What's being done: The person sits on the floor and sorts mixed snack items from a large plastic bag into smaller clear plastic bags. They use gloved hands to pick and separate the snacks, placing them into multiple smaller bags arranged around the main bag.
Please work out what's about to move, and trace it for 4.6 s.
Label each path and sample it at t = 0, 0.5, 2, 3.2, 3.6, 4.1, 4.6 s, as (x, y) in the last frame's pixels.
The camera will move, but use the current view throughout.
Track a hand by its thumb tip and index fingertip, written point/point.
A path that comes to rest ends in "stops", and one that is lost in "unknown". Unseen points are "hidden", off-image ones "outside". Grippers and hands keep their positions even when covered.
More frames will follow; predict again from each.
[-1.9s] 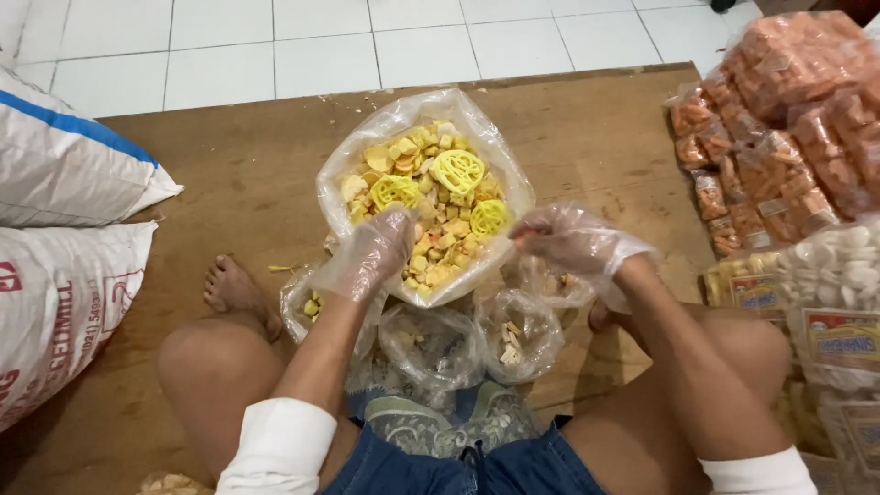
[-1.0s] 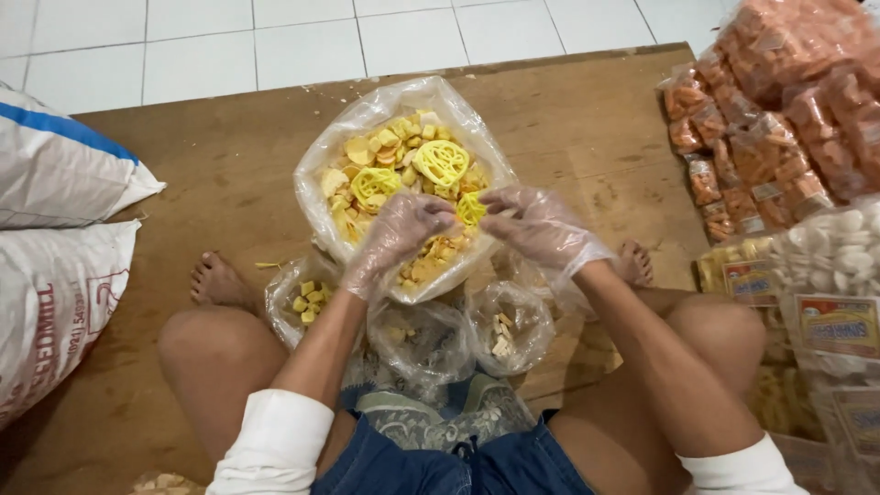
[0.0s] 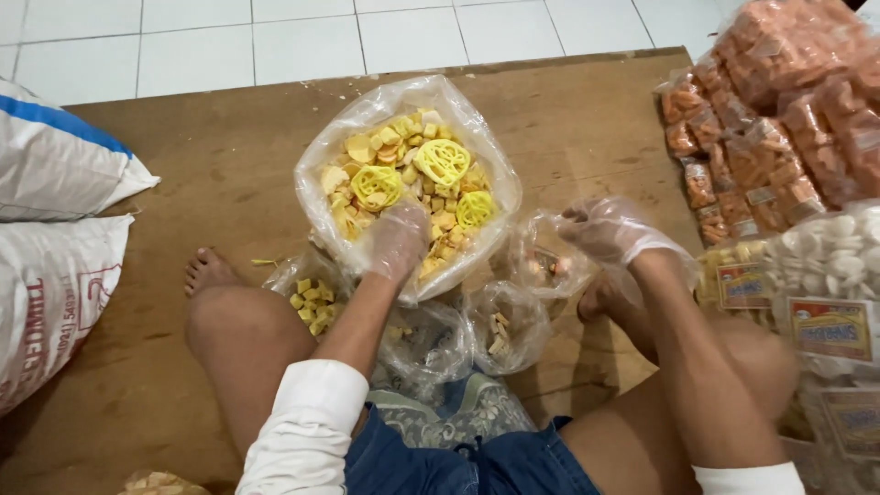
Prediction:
left hand: (408, 231)/(409, 234) (420, 222)/(420, 226) (417, 220)/(418, 229) (433, 215)/(432, 214) (413, 229)/(409, 234) (444, 216)/(437, 229) (427, 261)/(420, 269)
right hand: (560, 233)/(568, 224) (494, 233)/(486, 214) (549, 248)/(547, 232) (531, 233)/(512, 225) (569, 228)/(556, 212) (508, 249)/(495, 221) (430, 263)/(424, 251)

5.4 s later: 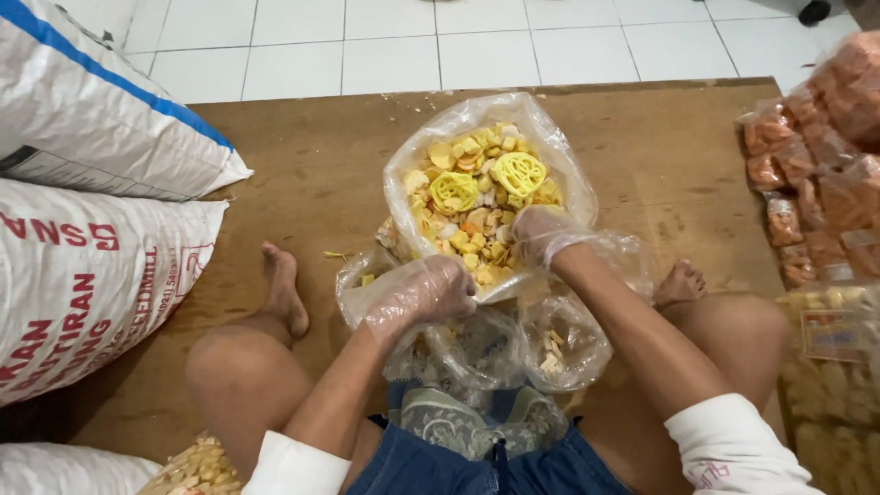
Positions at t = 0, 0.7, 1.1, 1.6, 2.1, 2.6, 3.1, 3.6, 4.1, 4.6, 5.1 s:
yellow chip: hidden hidden hidden hidden (487, 246) (497, 294) (468, 341) (468, 341) (468, 341) (468, 341) hidden
pale yellow chip: hidden hidden hidden hidden hidden hidden hidden (477, 217) (493, 251) (545, 289) hidden
left hand: (474, 325)/(457, 318) (444, 265)/(433, 264) (463, 286)/(448, 287) (485, 327)/(463, 328) (447, 260)/(434, 266) (464, 300)/(451, 300) (485, 323)/(455, 312) (469, 309)/(449, 307) (501, 272)/(501, 240) (502, 291)/(490, 294) (439, 274)/(419, 278)
right hand: (522, 254)/(527, 252) (514, 252)/(521, 248) (496, 258)/(499, 258) (504, 281)/(512, 271) (491, 253)/(493, 257) (506, 226)/(497, 227) (496, 233)/(488, 229) (479, 223)/(488, 223) (495, 243)/(497, 245) (553, 293)/(544, 286) (535, 313)/(514, 303)

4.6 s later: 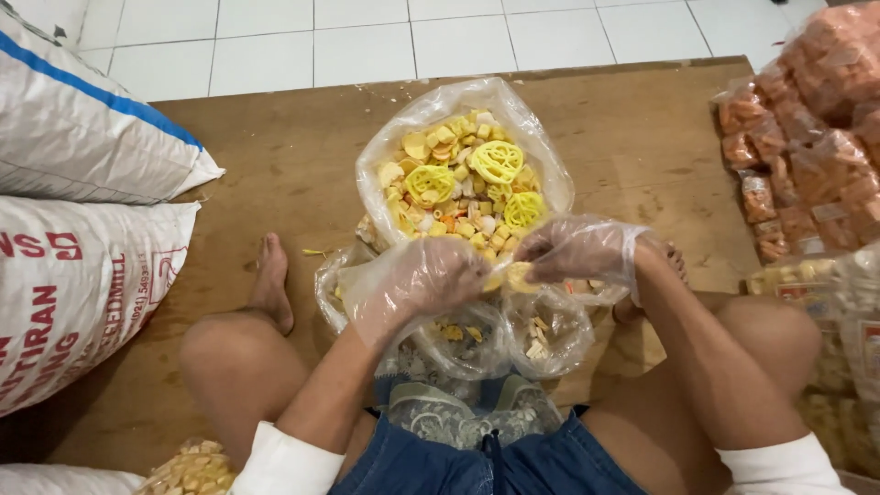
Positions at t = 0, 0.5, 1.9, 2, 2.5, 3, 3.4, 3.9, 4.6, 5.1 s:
round yellow chip: hidden hidden hidden hidden hidden hidden (464, 223) (493, 321) (461, 349) (461, 349)
left hand: (477, 282)/(465, 286) (413, 267)/(392, 273) (409, 210)/(415, 221) (421, 204)/(425, 214) (402, 224)/(397, 223) (410, 223)/(408, 224) (430, 216)/(434, 211) (434, 221)/(432, 219) (391, 262)/(388, 264) (376, 266)/(364, 255)
right hand: (528, 282)/(519, 274) (510, 303)/(490, 293) (547, 280)/(527, 271) (537, 270)/(519, 266) (495, 252)/(490, 246) (469, 242)/(461, 226) (475, 239)/(470, 234) (510, 329)/(493, 324) (503, 229)/(504, 215) (471, 240)/(472, 227)

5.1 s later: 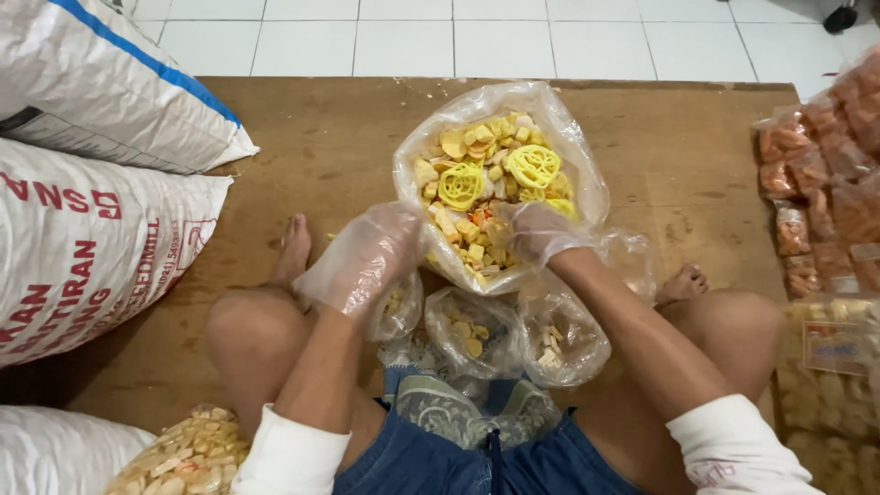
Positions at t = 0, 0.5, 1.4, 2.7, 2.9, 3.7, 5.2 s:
left hand: (405, 254)/(394, 242) (451, 225)/(446, 224) (454, 214)/(451, 217) (431, 215)/(432, 219) (455, 228)/(465, 220) (468, 226)/(470, 238) (478, 237)/(479, 246)
right hand: (502, 238)/(503, 225) (500, 243)/(504, 230) (579, 289)/(583, 286) (497, 248)/(479, 229) (498, 239)/(494, 230) (513, 224)/(519, 228) (516, 260)/(514, 251)

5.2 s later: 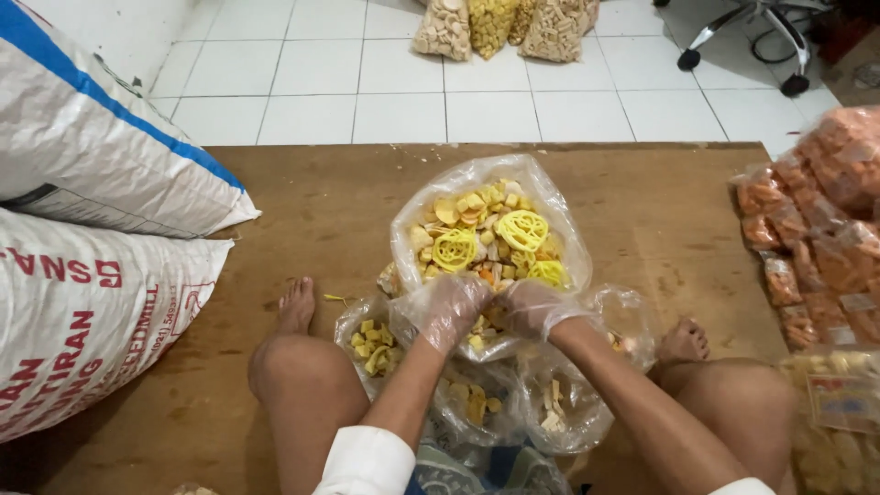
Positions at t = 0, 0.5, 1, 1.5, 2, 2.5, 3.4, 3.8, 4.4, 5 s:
left hand: (471, 299)/(473, 308) (469, 286)/(470, 295) (477, 284)/(471, 285) (477, 273)/(475, 276) (453, 287)/(457, 294) (457, 296)/(460, 306) (492, 309)/(491, 315) (516, 326)/(513, 327) (563, 342)/(545, 330) (543, 337)/(537, 333)
right hand: (509, 325)/(507, 316) (499, 321)/(500, 312) (494, 343)/(493, 333) (496, 330)/(492, 321) (509, 298)/(497, 284) (488, 300)/(485, 291) (586, 337)/(586, 332) (644, 308)/(655, 310) (590, 327)/(586, 325) (594, 358)/(603, 358)

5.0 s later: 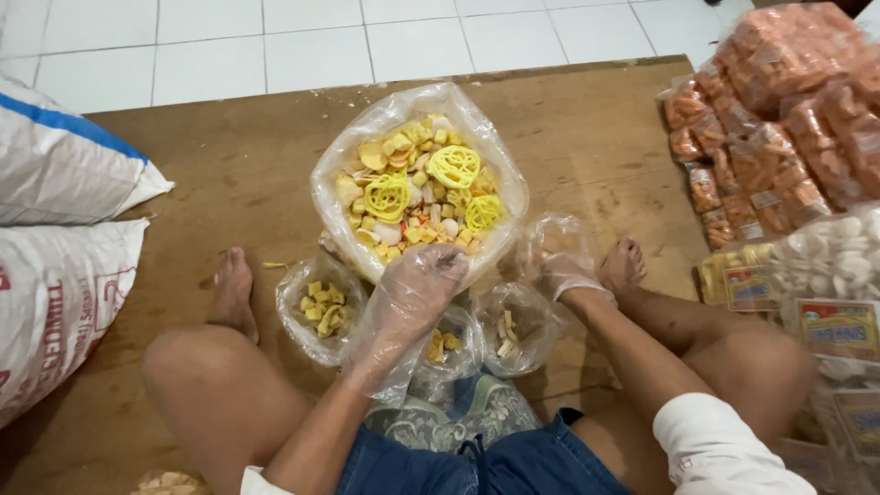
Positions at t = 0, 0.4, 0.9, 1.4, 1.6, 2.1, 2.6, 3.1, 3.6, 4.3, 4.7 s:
red and white cracker: hidden hidden hidden (399, 226) (399, 226) (399, 226) (399, 226) (399, 226) (410, 224) (427, 221) (500, 206)
left hand: (472, 266)/(468, 264) (460, 263)/(458, 262) (345, 191)/(343, 173) (354, 164)/(343, 161) (360, 135)/(362, 136) (304, 116)/(306, 110) (262, 142)/(255, 134) (288, 114)/(282, 92) (330, 226)/(329, 238) (328, 216)/(319, 223) (356, 208)/(341, 217)
right hand: (540, 282)/(549, 282) (531, 281)/(543, 276) (561, 225)/(572, 227) (463, 227)/(461, 212) (406, 262)/(409, 258) (317, 424)/(317, 389) unknown

